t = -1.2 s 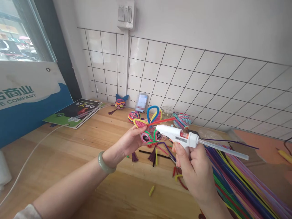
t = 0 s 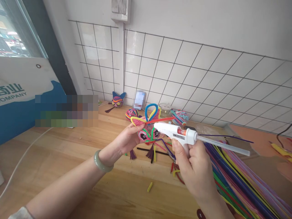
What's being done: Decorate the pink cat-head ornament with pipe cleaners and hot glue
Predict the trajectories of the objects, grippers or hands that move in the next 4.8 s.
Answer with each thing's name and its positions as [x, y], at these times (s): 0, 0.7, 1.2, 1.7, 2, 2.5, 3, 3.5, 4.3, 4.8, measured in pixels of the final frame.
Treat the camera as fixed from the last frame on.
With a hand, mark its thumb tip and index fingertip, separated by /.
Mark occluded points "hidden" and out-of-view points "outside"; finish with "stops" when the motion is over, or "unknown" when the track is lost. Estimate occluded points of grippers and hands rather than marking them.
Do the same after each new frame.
pink cat-head ornament with pipe cleaners: [148, 131] [148, 131] [148, 131] [148, 131] [148, 131] [147, 127] [141, 123] [137, 120] [142, 121] [131, 113]
white hot glue gun: [178, 134] [178, 134] [179, 134] [179, 134] [181, 133] [189, 130] [188, 127] [153, 168] [150, 172] [150, 172]
left hand: [145, 125]/[150, 121] [145, 125]/[150, 121] [145, 124]/[150, 121] [145, 125]/[149, 122] [145, 124]/[148, 121] [143, 122]/[147, 119] [138, 118]/[142, 117] [134, 115]/[136, 109] [145, 129]/[147, 110] [131, 111]/[129, 101]
right hand: [176, 141]/[177, 134] [174, 142]/[176, 134] [174, 141]/[177, 137] [174, 141]/[178, 137] [176, 141]/[180, 136] [185, 134]/[185, 134] [194, 129]/[187, 142] [155, 163]/[154, 166] [147, 150]/[142, 149] [169, 162]/[176, 171]

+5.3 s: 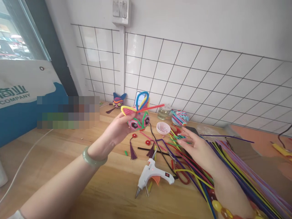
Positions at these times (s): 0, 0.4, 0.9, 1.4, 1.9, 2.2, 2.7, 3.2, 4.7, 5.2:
pink cat-head ornament with pipe cleaners: [138, 119] [157, 140] [158, 141] [158, 144] [158, 143] [158, 143] [159, 143] [156, 141] [157, 144] [157, 147]
left hand: [136, 114]/[139, 111] [155, 134]/[156, 126] [156, 135]/[158, 127] [156, 136]/[158, 127] [158, 139]/[159, 130] [159, 139]/[160, 130] [161, 141]/[160, 131] [164, 143]/[157, 134] [161, 145]/[157, 134] [160, 143]/[161, 137]
right hand: [178, 139]/[180, 130] [173, 141]/[174, 133] [173, 137]/[172, 138] [171, 138]/[172, 138] [168, 138]/[172, 142] [168, 138]/[171, 142] [169, 140]/[170, 141] [164, 141]/[166, 142] [166, 143]/[167, 147] [166, 141]/[169, 146]

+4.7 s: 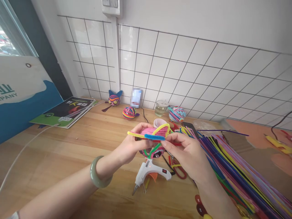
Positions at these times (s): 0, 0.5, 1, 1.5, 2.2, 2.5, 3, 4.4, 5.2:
left hand: [156, 142]/[153, 131] [156, 140]/[156, 134] [143, 123]/[160, 131] [153, 137]/[159, 133] [153, 140]/[157, 129] [153, 140]/[157, 131] [152, 140]/[155, 131] [150, 131]/[155, 124] [146, 125]/[155, 125]
right hand: [162, 140]/[163, 144] [162, 138]/[165, 143] [163, 136]/[164, 139] [163, 137]/[164, 139] [160, 138]/[162, 141] [160, 138]/[161, 142] [158, 137]/[160, 141] [158, 137]/[158, 137] [157, 137]/[158, 138]

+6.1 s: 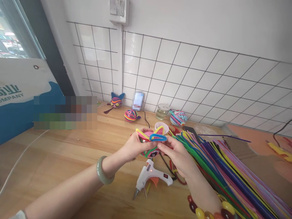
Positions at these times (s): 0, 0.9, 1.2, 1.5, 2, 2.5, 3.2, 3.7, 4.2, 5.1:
pink cat-head ornament with pipe cleaners: [150, 144] [151, 144] [151, 144] [149, 143] [149, 144] [147, 139] [133, 127] [147, 140] stops
left hand: [160, 144]/[154, 134] [158, 142]/[156, 134] [149, 129]/[157, 133] [143, 122]/[159, 135] [148, 126]/[156, 132] [143, 123]/[156, 129] [131, 117]/[138, 120] [150, 132]/[155, 133] [148, 129]/[154, 131] [143, 125]/[155, 132]
right hand: [156, 142]/[156, 142] [159, 142]/[163, 145] [160, 140]/[162, 143] [160, 139]/[161, 139] [156, 144]/[155, 143] [168, 141]/[165, 143] [174, 137]/[175, 141] [155, 142]/[156, 142] [157, 145]/[157, 152] [164, 140]/[163, 142]

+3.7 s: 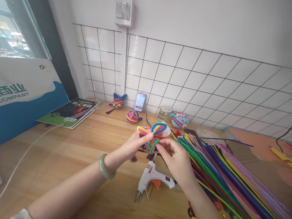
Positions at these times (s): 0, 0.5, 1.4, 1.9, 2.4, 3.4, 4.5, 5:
pink cat-head ornament with pipe cleaners: [150, 142] [150, 140] [151, 141] [153, 144] [153, 147] [132, 127] [147, 131] [147, 135]
left hand: [153, 133]/[158, 135] [151, 130]/[157, 133] [147, 126]/[157, 133] [149, 129]/[161, 134] [153, 131]/[165, 138] [132, 118]/[136, 120] [145, 127]/[149, 127] [148, 131]/[155, 130]
right hand: [157, 144]/[158, 144] [160, 147]/[160, 154] [167, 143]/[166, 144] [165, 146]/[163, 148] [158, 148]/[156, 150] [174, 141]/[174, 141] [159, 151]/[159, 149] [163, 147]/[161, 144]

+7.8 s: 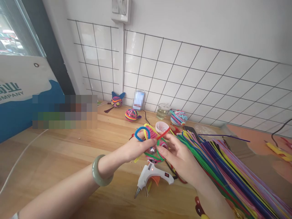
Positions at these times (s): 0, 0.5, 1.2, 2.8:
left hand: [157, 141]/[159, 146] [158, 141]/[162, 144] [161, 145]/[163, 148] [147, 131]/[156, 126]
right hand: [157, 146]/[156, 136] [164, 139]/[159, 134] [166, 140]/[166, 143] [164, 138]/[161, 138]

